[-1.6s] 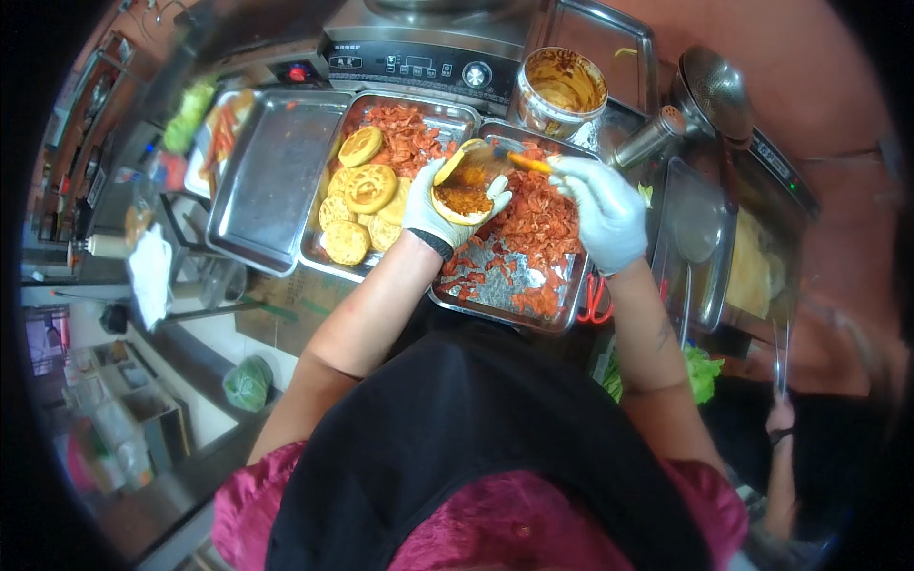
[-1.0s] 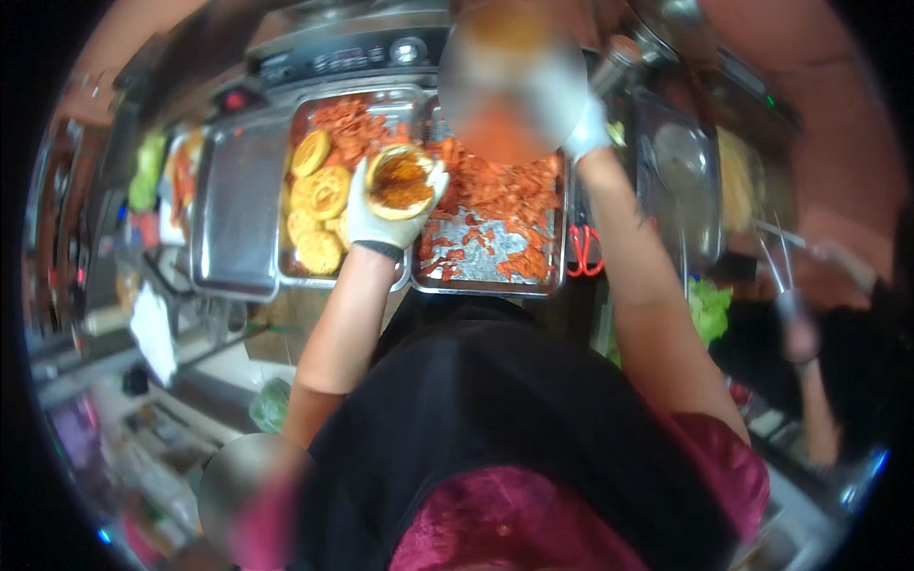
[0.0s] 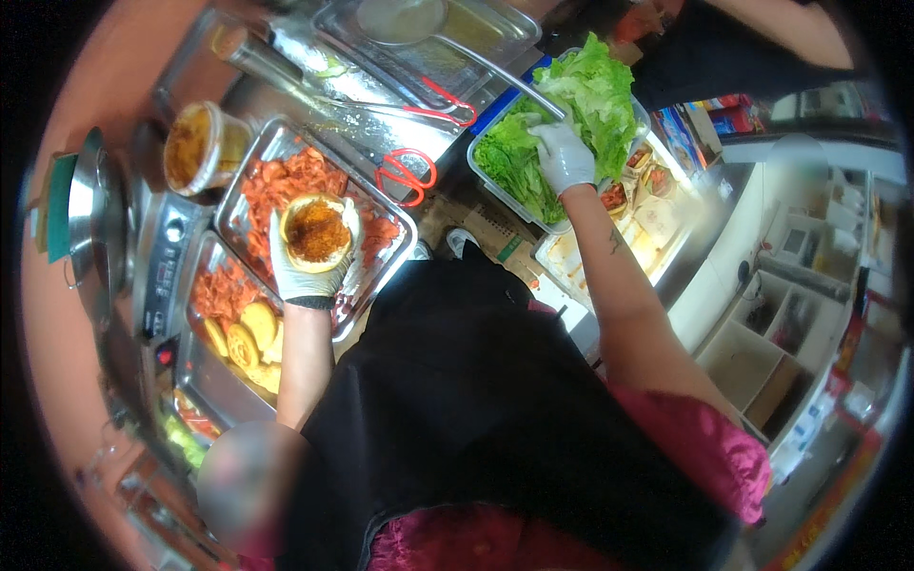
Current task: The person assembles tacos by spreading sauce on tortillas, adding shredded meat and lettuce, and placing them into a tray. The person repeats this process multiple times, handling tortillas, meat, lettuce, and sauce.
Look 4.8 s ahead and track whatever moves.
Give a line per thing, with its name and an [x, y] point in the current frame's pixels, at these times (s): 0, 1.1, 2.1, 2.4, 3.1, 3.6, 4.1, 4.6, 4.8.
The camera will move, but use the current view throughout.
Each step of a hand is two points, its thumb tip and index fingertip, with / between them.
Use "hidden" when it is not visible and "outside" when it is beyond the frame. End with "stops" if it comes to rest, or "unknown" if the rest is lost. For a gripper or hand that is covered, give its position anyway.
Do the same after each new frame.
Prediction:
round yellow flatbread bun: [316, 233] [311, 235] [325, 215] [333, 217] [294, 241] [283, 322] [283, 329] [281, 309] [282, 290]
green lettuce leaf: hidden [549, 133] [319, 235] [330, 239] [300, 255] [292, 333] [291, 339] [289, 318] [291, 300]
handful of red sliced meat: hidden hidden hidden hidden hidden hidden [374, 252] [335, 211] [272, 205]
left hand: [273, 213]/[321, 196] [264, 218]/[312, 195] [280, 202]/[320, 173] [285, 202]/[330, 177] [252, 246]/[287, 206] [253, 341]/[267, 299] [253, 349]/[265, 305] [255, 323]/[265, 286] [253, 305]/[261, 270]
right hand: [544, 145]/[533, 130] [580, 114]/[581, 107] [334, 221]/[323, 218] [352, 233]/[337, 231] [354, 220]/[306, 222] [336, 235]/[299, 195] [373, 250]/[340, 240] [331, 217]/[319, 214] [261, 216]/[253, 204]

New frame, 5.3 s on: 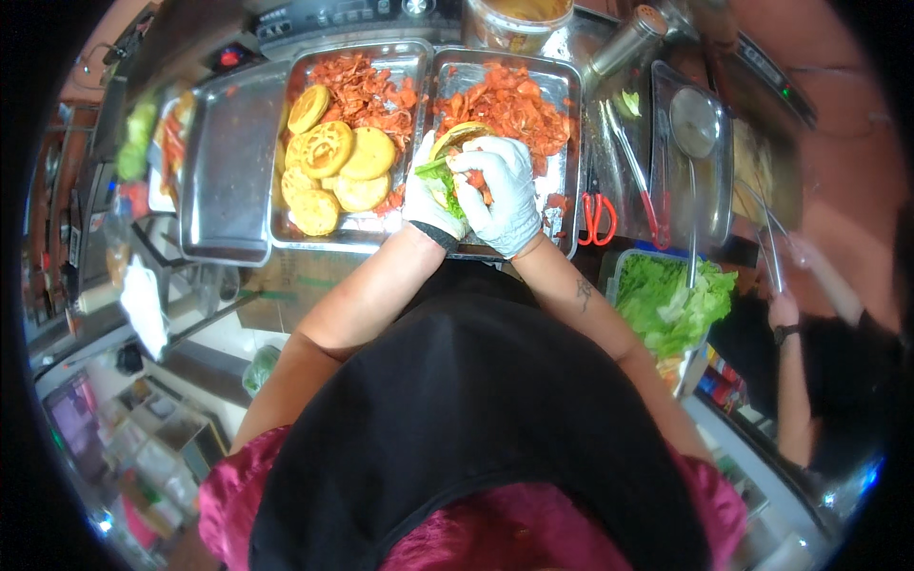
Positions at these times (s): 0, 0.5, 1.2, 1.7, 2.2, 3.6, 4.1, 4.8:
round yellow flatbread bun: [456, 154] [467, 153] [476, 160] [468, 157] [466, 160] [473, 171] [454, 162] [471, 161]
green lettuce leaf: [440, 186] [456, 183] [455, 182] [447, 182] [447, 184] [449, 184] [429, 152] [457, 133]
handful of red sliced meat: [476, 178] [473, 172] [483, 157] [478, 156] [480, 167] [486, 177] [459, 167] [468, 159]
left hand: [427, 136]/[464, 130] [446, 132]/[482, 125] [450, 135]/[489, 123] [447, 134]/[482, 119] [446, 136]/[486, 119] [463, 148]/[499, 132] [412, 131]/[457, 124] [444, 120]/[478, 122]
right hand: [460, 183]/[461, 158] [483, 167]/[470, 147] [513, 178]/[519, 157] [506, 193]/[513, 151] [507, 197]/[506, 183] [471, 143]/[453, 117] [471, 136]/[472, 117] [450, 152]/[473, 117]

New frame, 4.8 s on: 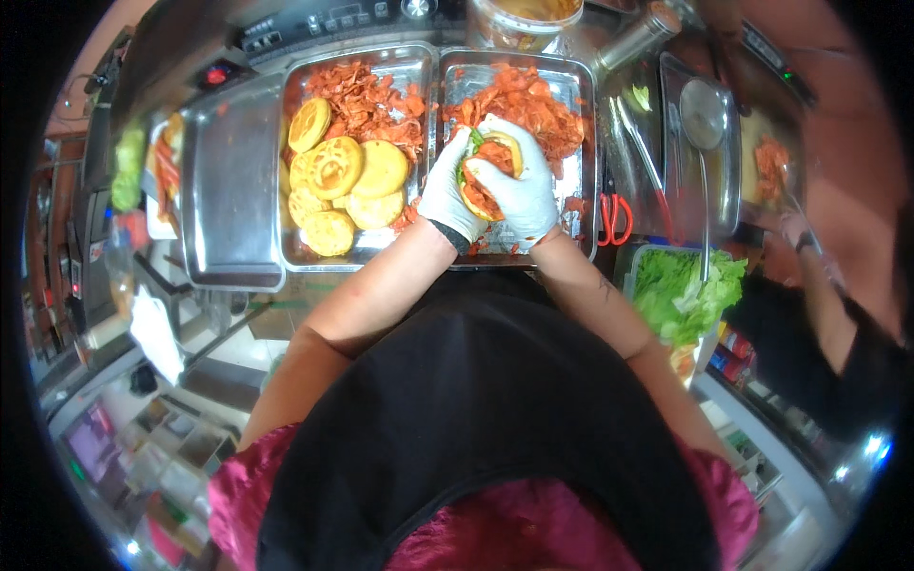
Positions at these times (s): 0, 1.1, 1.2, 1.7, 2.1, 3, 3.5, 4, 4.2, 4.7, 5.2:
round yellow flatbread bun: [491, 173] [532, 187] [533, 188] [569, 266] [602, 331] [639, 377] [637, 421] [627, 432] [628, 435] [612, 446] [602, 412]
green lettuce leaf: [474, 144] [513, 160] [515, 160] [554, 254] [599, 304] [650, 367] [652, 417] [641, 428] [644, 431] [629, 440] [619, 408]
handful of red sliced meat: [488, 171] [513, 211] [515, 213] [552, 279] [602, 327] [638, 378] [636, 434] [628, 443] [630, 445] hidden hidden
brown paper wrapper: hidden hidden hidden [664, 378] [664, 378] [664, 378] [664, 378] [661, 375] [662, 374] [598, 385] [592, 368]
left hand: [460, 131]/[494, 131] [522, 168]/[529, 152] [524, 171]/[531, 154] [565, 210]/[585, 221] [604, 284]/[617, 292] [658, 350]/[651, 366] [667, 393]/[669, 385] [651, 380]/[656, 380] [653, 379]/[656, 378] [613, 388]/[610, 386] [596, 367]/[599, 369]
right hand: [469, 166]/[490, 127] [516, 181]/[532, 153] [519, 181]/[533, 155] [571, 261]/[580, 240] [601, 341]/[627, 329] [639, 382]/[657, 375] [641, 428]/[644, 423] [633, 440]/[631, 432] [634, 444]/[631, 436] [618, 457]/[619, 444] [608, 421]/[610, 411]

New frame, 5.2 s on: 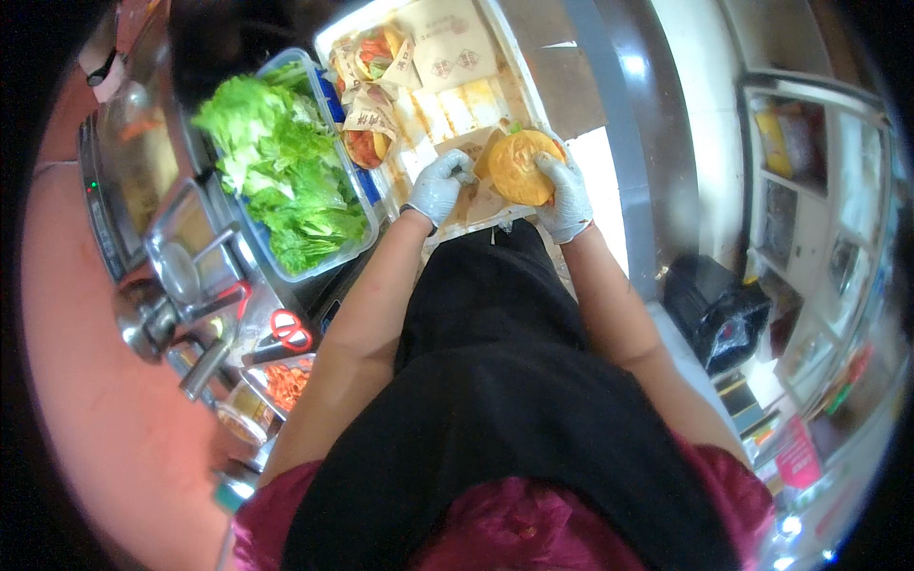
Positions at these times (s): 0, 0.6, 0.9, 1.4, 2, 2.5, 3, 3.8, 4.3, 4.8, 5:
round yellow flatbread bun: [526, 167] [509, 177] [500, 178] [493, 194] [484, 180] [485, 167] [445, 163] [420, 160] [442, 164] [455, 154] [455, 154]
green lettuce leaf: [516, 127] [500, 137] [492, 143] [481, 172] [480, 169] hidden hidden hidden hidden hidden hidden
handful of red sliced meat: hidden [522, 169] [511, 173] [498, 216] [487, 190] [482, 179] [435, 180] [405, 176] [429, 179] [445, 165] [449, 161]
brown paper wrapper: [474, 178] [474, 182] [472, 185] [472, 210] [470, 198] [469, 159] [453, 176] [435, 154] [448, 182] [460, 173] [461, 173]
left hand: [468, 177]/[471, 171] [467, 183]/[471, 177] [470, 185]/[470, 177] [461, 166]/[460, 147] [457, 166]/[448, 164] [473, 190]/[461, 190] [437, 168]/[440, 160] [450, 168]/[411, 141] [431, 165]/[410, 144] [453, 153]/[433, 140] [459, 143]/[441, 135]
right hand: [539, 156]/[533, 130] [501, 178]/[517, 127] [493, 182]/[509, 133] [488, 206]/[491, 155] [488, 193]/[490, 142] [478, 179]/[493, 131] [470, 153]/[473, 134] [452, 169]/[456, 163] [464, 151]/[470, 136] [472, 143]/[482, 136] [479, 147]/[484, 142]

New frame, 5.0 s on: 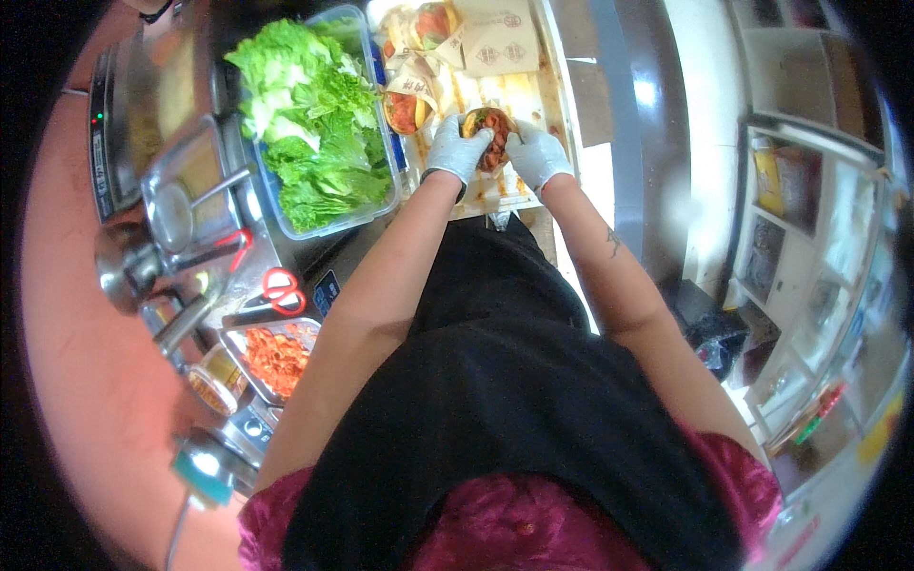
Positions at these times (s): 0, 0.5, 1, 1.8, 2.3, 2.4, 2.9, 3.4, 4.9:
round yellow flatbread bun: [487, 137] [491, 131] [470, 111] [428, 137] [416, 153] stops
round yellow flatbread bun: hidden hidden hidden [335, 465] [335, 465] [329, 460] [329, 463] [324, 485] [289, 438]
handful of red sliced meat: [491, 138] [493, 131] [474, 111] [442, 115] stops
brown paper wrapper: [488, 157] [491, 146] [474, 124] [442, 130] [448, 138] stops
left hand: [488, 129]/[469, 120] [507, 146]/[486, 125] [473, 150]/[445, 124] [364, 377]/[362, 366] [348, 450]/[343, 450] [339, 450]/[336, 451] [329, 456]/[329, 453] [332, 481]/[324, 474] [291, 439]/[280, 419]
right hand: [509, 135]/[512, 133] [513, 143]/[509, 132] [496, 112]/[493, 102] [446, 159]/[433, 135] [367, 258]/[340, 251] [357, 279]/[330, 273] [319, 422]/[302, 422] [324, 463]/[312, 455] [216, 390]/[213, 382]

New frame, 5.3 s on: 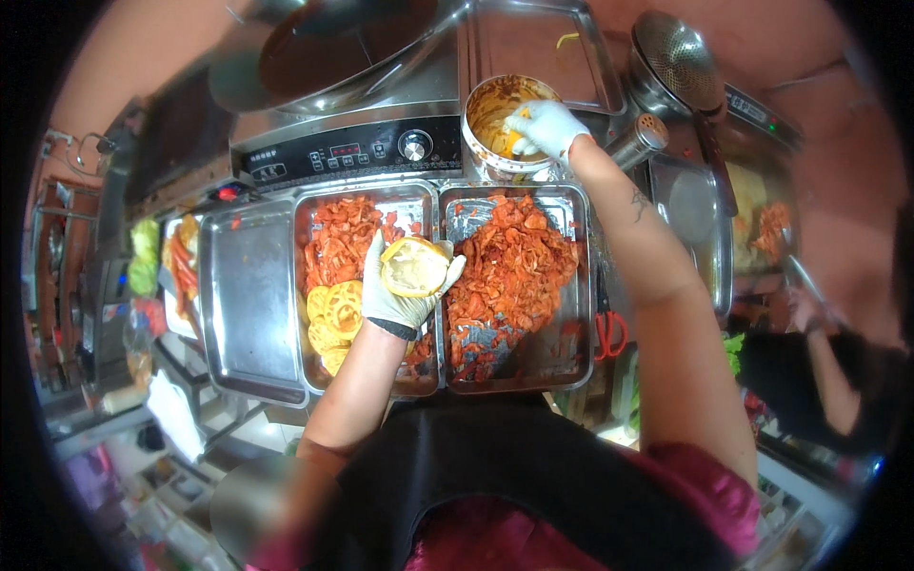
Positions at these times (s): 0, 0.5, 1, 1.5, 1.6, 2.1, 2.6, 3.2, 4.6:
round yellow flatbread bun: [416, 267] [406, 235] [411, 235] [408, 272] [395, 271] [421, 269] [410, 264] [415, 287] [505, 296]
orange-handled sauce brush: [520, 121] [557, 127] [440, 287] [430, 329] [432, 343] [458, 321] [527, 230] hidden hidden
left hand: [376, 234]/[420, 227] [367, 217]/[412, 199] [371, 211]/[422, 193] [366, 223]/[407, 213] [364, 223]/[404, 214] [395, 236]/[431, 222] [376, 241]/[411, 220] [387, 252]/[414, 245] [475, 255]/[516, 258]
right hand: [507, 117]/[507, 121] [598, 121]/[586, 123] [472, 307]/[465, 286] [441, 344]/[434, 328] [452, 356]/[444, 339] [470, 341]/[472, 326] [546, 251]/[547, 229] [580, 262]/[572, 250] [616, 364]/[637, 345]

